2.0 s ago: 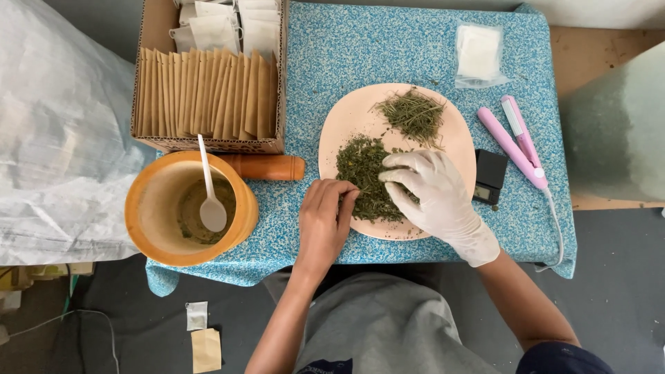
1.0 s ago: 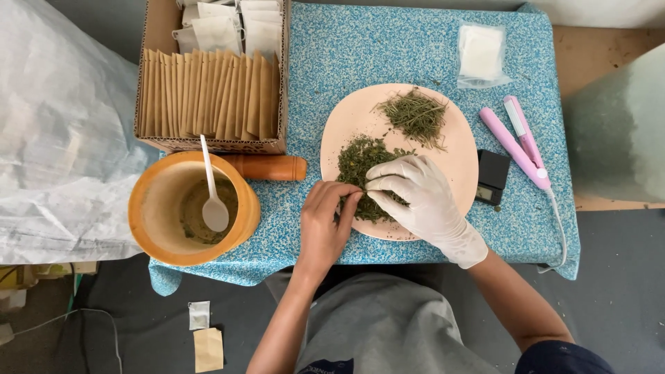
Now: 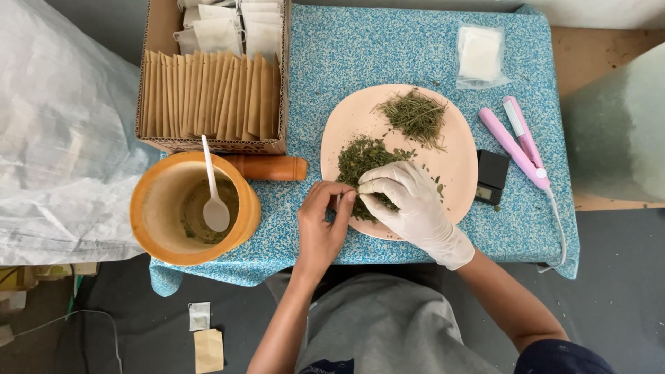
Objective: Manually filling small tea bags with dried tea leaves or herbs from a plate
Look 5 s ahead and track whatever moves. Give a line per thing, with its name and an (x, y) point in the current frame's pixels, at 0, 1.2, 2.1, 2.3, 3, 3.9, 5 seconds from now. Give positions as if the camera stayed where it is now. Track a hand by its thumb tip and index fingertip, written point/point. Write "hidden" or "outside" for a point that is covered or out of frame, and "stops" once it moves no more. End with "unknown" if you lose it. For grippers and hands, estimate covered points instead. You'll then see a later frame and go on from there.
thin dried herb sprig: (357, 191) hidden hidden (387, 200) (381, 199) (372, 198) (378, 202)
left hand: (350, 190)/(356, 193) (376, 196)/(369, 186) (389, 206)/(392, 194) (384, 202)/(386, 199) (377, 200)/(380, 199) (365, 197)/(371, 196) (374, 207)/(377, 203)
right hand: (361, 188)/(363, 189) (406, 212)/(419, 195) (408, 204)/(406, 198) (396, 205)/(392, 203) (390, 203)/(389, 194) (410, 201)/(412, 187) (382, 205)/(382, 191)

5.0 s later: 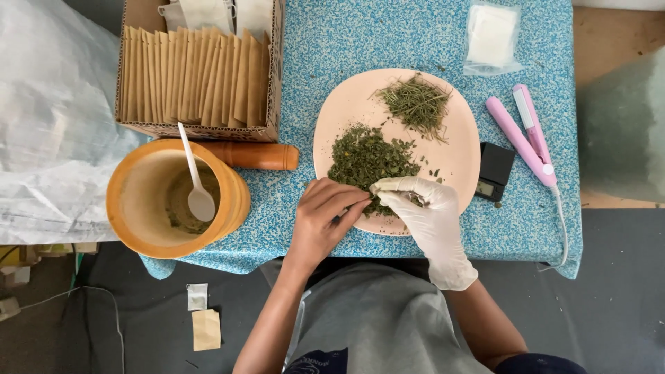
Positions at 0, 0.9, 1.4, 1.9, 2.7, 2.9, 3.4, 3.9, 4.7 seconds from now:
left hand: (367, 200)/(371, 196) (355, 192)/(358, 193) (362, 195)/(365, 193) (358, 189)/(360, 191) (411, 90)/(422, 90) (409, 87)/(426, 90) (391, 161)/(413, 151) (350, 201)/(361, 193) (361, 197)/(364, 193)
right hand: (377, 198)/(377, 183) (372, 195)/(375, 180) (367, 199)/(371, 183) (385, 198)/(386, 184) (414, 199)/(411, 194) (408, 199)/(405, 193) (412, 196)/(410, 186) (379, 185)/(379, 173) (376, 190)/(378, 186)

